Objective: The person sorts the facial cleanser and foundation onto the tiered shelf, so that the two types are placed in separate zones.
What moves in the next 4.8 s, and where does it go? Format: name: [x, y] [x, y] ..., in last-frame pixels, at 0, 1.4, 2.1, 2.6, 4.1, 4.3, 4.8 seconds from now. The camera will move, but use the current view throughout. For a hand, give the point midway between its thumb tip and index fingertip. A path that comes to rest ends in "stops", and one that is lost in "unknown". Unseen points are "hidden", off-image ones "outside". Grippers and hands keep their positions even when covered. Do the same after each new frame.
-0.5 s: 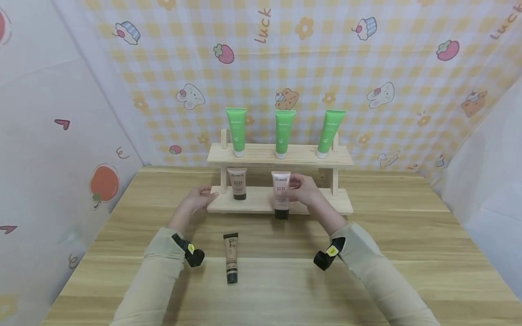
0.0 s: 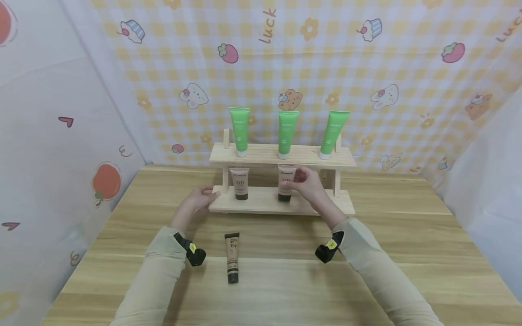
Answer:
slim beige foundation tube with black ends: [232, 257] [232, 257] [232, 257] [232, 257] [250, 251] [256, 246] [272, 241]
right hand: [282, 180] [288, 193] [257, 218] [238, 235] [243, 240] [249, 235] [264, 229]

